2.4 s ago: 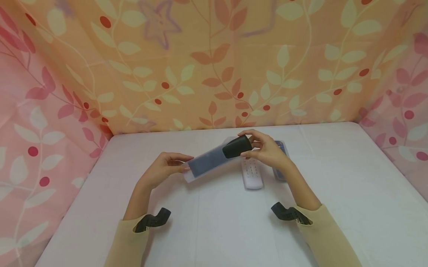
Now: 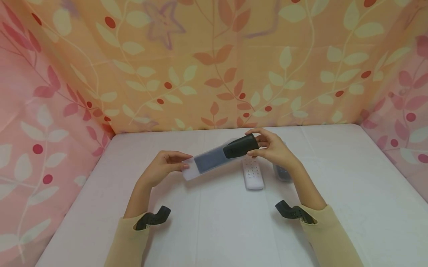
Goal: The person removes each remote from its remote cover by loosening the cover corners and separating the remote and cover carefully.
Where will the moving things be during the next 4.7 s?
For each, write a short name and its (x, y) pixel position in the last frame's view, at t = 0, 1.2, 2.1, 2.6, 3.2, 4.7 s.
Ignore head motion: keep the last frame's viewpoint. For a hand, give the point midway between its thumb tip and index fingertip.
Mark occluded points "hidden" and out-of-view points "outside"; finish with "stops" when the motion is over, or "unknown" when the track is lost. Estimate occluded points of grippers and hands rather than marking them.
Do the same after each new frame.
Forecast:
black remote control: (226, 154) (230, 152) (232, 151) (232, 151) (234, 150) (242, 144)
translucent silicone remote cover: (212, 159) (211, 160) (210, 160) (210, 159) (208, 160) (199, 160)
left hand: (187, 163) (186, 163) (185, 163) (185, 163) (184, 163) (176, 161)
right hand: (247, 145) (252, 143) (253, 143) (254, 143) (256, 142) (264, 137)

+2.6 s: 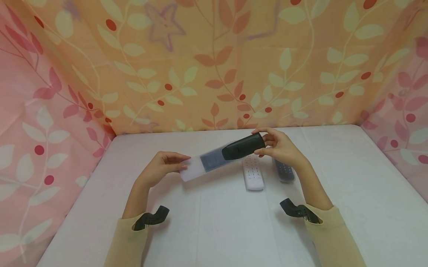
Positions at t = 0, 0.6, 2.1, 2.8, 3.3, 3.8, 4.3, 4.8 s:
black remote control: (233, 152) (235, 151) (242, 145) (240, 147) (237, 150) (237, 149) (239, 147) (244, 143)
translucent silicone remote cover: (211, 160) (209, 161) (200, 161) (199, 168) (195, 174) (193, 173) (191, 173) (188, 171)
left hand: (186, 164) (184, 164) (177, 162) (193, 164) (200, 162) (197, 161) (194, 161) (190, 159)
right hand: (254, 144) (256, 143) (264, 138) (260, 137) (255, 140) (257, 139) (260, 138) (267, 134)

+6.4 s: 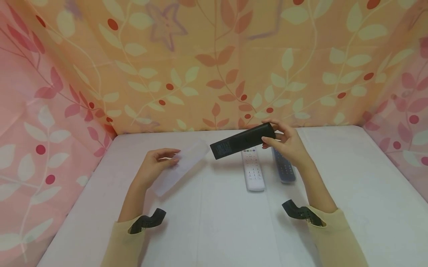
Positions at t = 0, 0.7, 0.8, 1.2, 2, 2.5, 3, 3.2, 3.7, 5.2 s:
black remote control: (243, 141) (242, 141) (242, 141) (242, 144) (238, 143) (236, 145) (235, 146) (235, 148) (234, 151) (227, 158)
translucent silicone remote cover: (180, 168) (171, 171) (170, 171) (166, 173) (156, 177) (152, 177) (148, 177) (147, 177) (143, 180) (134, 179)
left hand: (176, 156) (165, 157) (164, 157) (159, 158) (150, 159) (148, 161) (146, 161) (144, 162) (141, 164) (130, 166)
right hand: (261, 131) (260, 127) (260, 127) (259, 130) (251, 134) (246, 140) (245, 140) (246, 139) (242, 145) (232, 163)

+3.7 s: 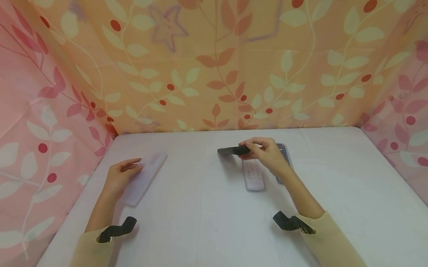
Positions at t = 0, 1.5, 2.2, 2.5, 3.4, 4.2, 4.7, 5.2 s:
black remote control: (233, 151) (227, 158) (225, 163) (224, 165) (221, 167) stops
translucent silicone remote cover: (144, 179) (134, 178) stops
left hand: (142, 163) (130, 166) (128, 166) (128, 169) (126, 169) (125, 170) (128, 165) (138, 159)
right hand: (242, 145) (232, 163) (226, 171) (225, 175) (223, 178) (224, 177) (227, 174) (230, 170)

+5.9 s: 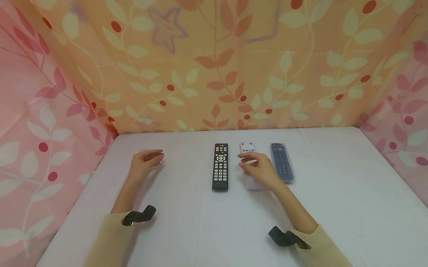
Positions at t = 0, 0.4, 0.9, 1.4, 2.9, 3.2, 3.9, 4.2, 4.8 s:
left hand: (159, 154) (170, 150) (183, 147) (194, 146) (228, 147) (234, 148) (243, 155) (244, 157) (244, 161)
right hand: (239, 161) (243, 158) (249, 155) (254, 152) (260, 151) (260, 151) (258, 155) (257, 157) (255, 162)

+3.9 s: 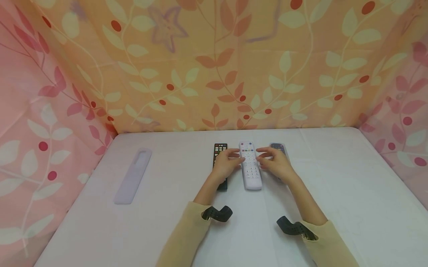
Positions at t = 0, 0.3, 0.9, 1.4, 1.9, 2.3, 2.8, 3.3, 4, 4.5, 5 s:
white remote in clear cover: (250, 165) (250, 165) (250, 165) (250, 165) (251, 160) (252, 156) (252, 153) (251, 151) (252, 148) stops
left hand: (242, 155) (243, 157) (244, 161) (244, 160) (245, 156) (246, 153) (246, 152) (245, 151) (245, 144) stops
right hand: (257, 155) (256, 157) (255, 162) (255, 161) (258, 156) (258, 152) (258, 149) (259, 147) (261, 141) stops

